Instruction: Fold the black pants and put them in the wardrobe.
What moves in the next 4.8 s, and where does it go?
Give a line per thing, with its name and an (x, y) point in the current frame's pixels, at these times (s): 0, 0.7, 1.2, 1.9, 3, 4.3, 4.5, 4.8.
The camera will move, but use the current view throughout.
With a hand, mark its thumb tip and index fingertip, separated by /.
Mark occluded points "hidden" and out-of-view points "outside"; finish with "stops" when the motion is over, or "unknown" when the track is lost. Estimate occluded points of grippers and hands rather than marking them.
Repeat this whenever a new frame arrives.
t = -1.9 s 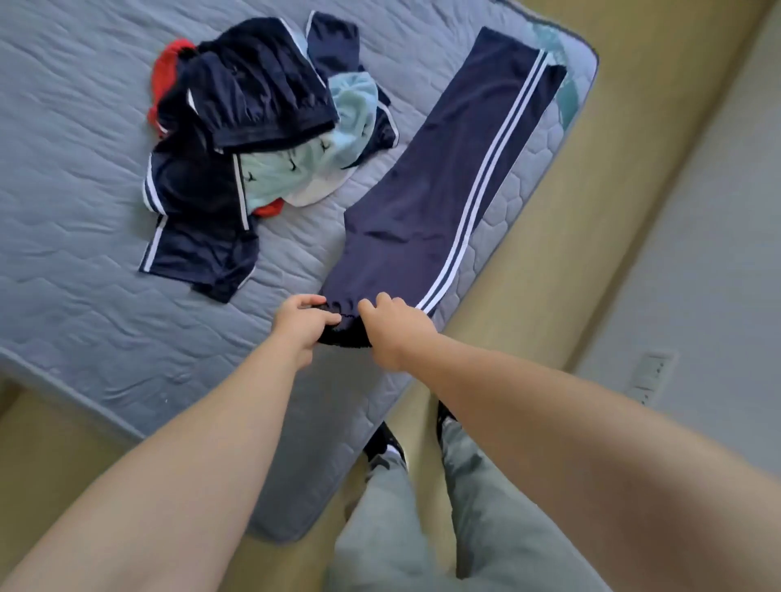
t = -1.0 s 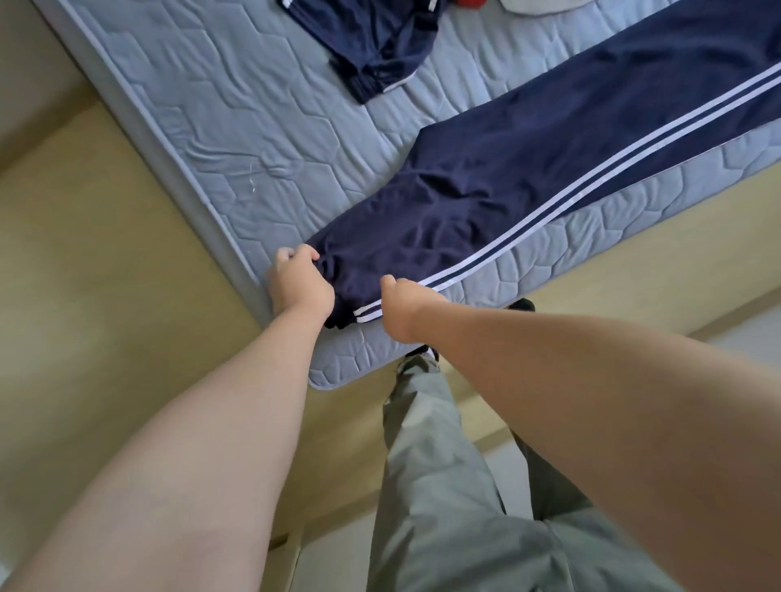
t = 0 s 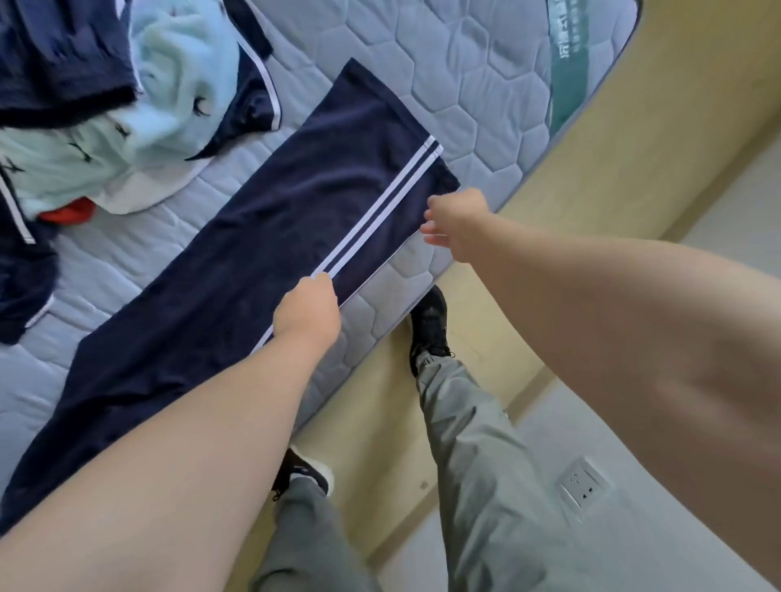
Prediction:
dark pants with white side stripes: (250, 250) (256, 252) (252, 252) (252, 273) (299, 275) (292, 250) (296, 248) (298, 258)
left hand: (324, 296)/(320, 296) (309, 305)/(313, 283) (327, 291)/(306, 289) (311, 320)/(311, 309) (382, 123)/(383, 110) (377, 98)/(372, 99) (389, 109)/(416, 116) (389, 123)/(394, 120)
right hand: (428, 206)/(430, 203) (426, 156)/(422, 161) (432, 151)/(432, 156) (455, 167)/(456, 171) (442, 176)/(443, 166) (450, 181)/(456, 179) (449, 183)/(454, 180) (452, 177)/(458, 188)

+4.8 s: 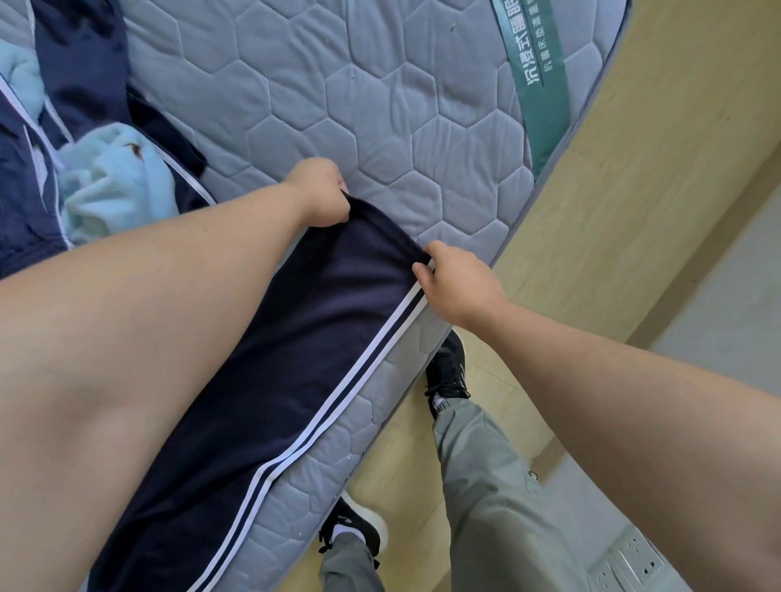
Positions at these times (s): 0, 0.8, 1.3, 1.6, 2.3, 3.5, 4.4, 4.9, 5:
dark pants with white side stripes: (262, 397) (276, 402) (284, 379) (240, 418) (172, 490) (152, 540) (134, 544) outside outside
left hand: (339, 212)/(344, 206) (337, 206)/(321, 191) (350, 129)/(337, 147) (266, 224)/(256, 202) (106, 520)/(114, 511) outside outside outside outside
right hand: (419, 259)/(430, 268) (418, 256)/(427, 252) (432, 220)/(435, 226) (315, 312)/(322, 305) (187, 564)/(191, 558) outside/(149, 576) outside outside/(87, 589) outside/(88, 589)

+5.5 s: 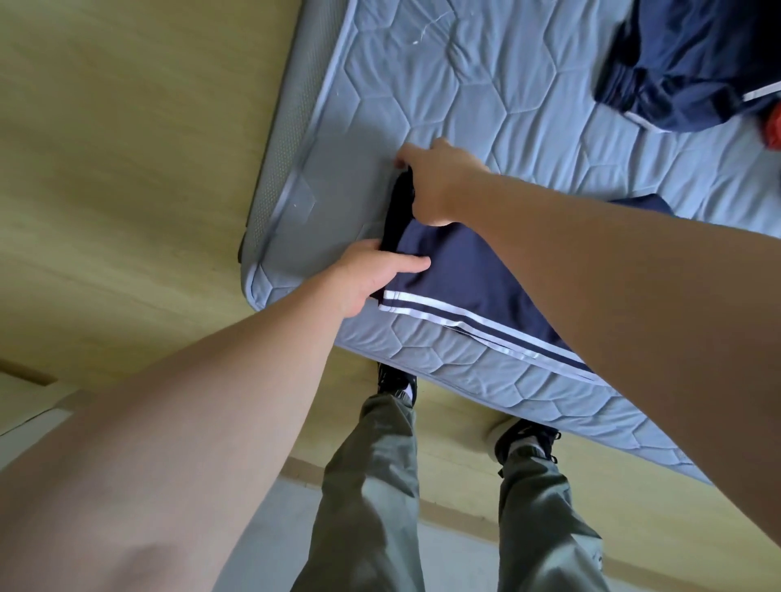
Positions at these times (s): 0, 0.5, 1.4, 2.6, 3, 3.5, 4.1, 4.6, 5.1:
dark pants with white side stripes: (476, 281) (481, 286) (581, 257) (681, 306) (599, 275) (580, 276) (737, 409) hidden hidden
left hand: (428, 266)/(417, 256) (382, 242)/(325, 245) (684, 379)/(684, 368) (691, 352)/(674, 329) (572, 287)/(534, 270) (544, 251)/(503, 245) (718, 338)/(637, 334) unknown
right hand: (429, 197)/(406, 168) (400, 61)/(329, 26) (731, 327)/(711, 289) (746, 309)/(729, 315) (596, 280)/(611, 263) (654, 324)/(633, 339) outside unknown

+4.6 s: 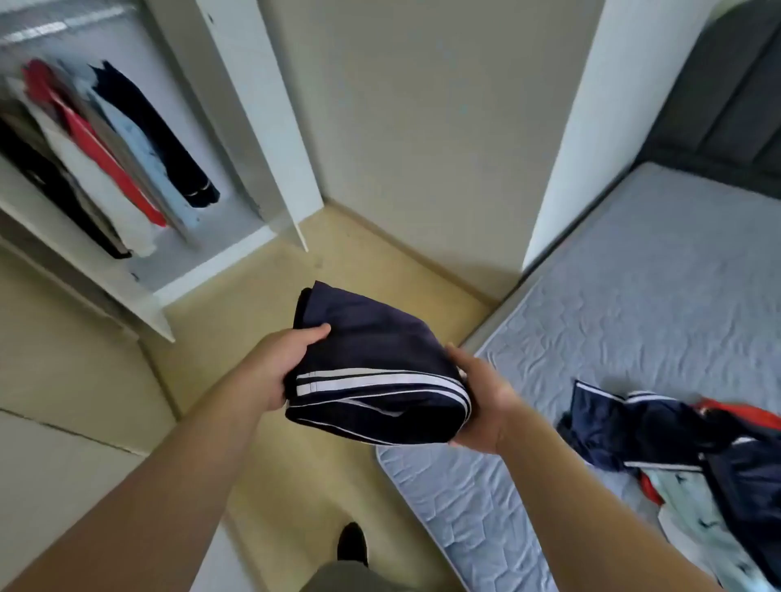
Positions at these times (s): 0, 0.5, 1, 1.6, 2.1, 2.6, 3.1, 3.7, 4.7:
dark pants with white side stripes: (376, 364) (154, 268) (107, 176) (48, 54) outside outside outside outside outside
left hand: (337, 332)/(337, 343) (110, 225)/(125, 240) (51, 146)/(67, 159) outside/(7, 52) outside outside outside outside outside
right hand: (430, 347)/(407, 366) (213, 257)/(192, 287) (155, 173)/(153, 188) (84, 35)/(84, 49) outside outside outside outside outside

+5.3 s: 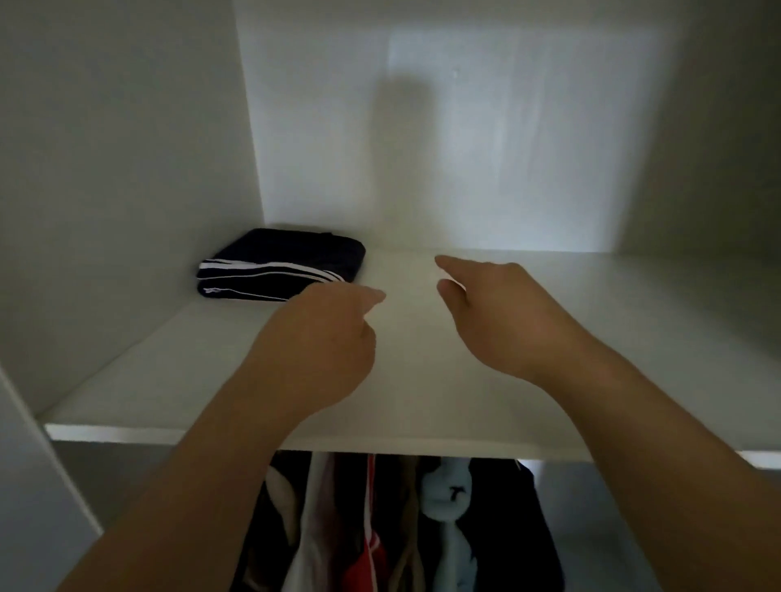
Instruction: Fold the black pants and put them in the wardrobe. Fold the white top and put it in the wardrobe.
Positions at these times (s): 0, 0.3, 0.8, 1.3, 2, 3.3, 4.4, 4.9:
left hand: (364, 312)/(387, 274) (533, 373)/(547, 350) unknown
right hand: (441, 275)/(434, 249) (607, 394)/(607, 372) unknown

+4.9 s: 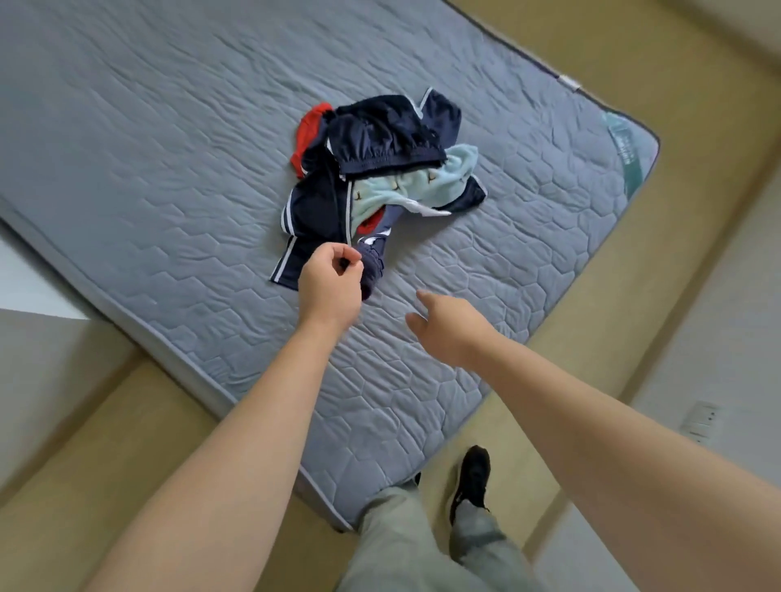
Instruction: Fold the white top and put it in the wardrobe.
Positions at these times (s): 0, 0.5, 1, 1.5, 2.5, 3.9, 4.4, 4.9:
white top with navy sleeves: (390, 222) (425, 248) (423, 242) (458, 215) (439, 246) (464, 191) (497, 176) (469, 256)
left hand: (355, 263)/(357, 259) (405, 287)/(388, 296) (472, 238)/(504, 199) (505, 243)/(515, 240) outside/(543, 24) outside (356, 18)/outside (362, 162)/(345, 142)
right hand: (411, 311)/(421, 302) (419, 335)/(440, 269) (479, 260)/(469, 276) unknown

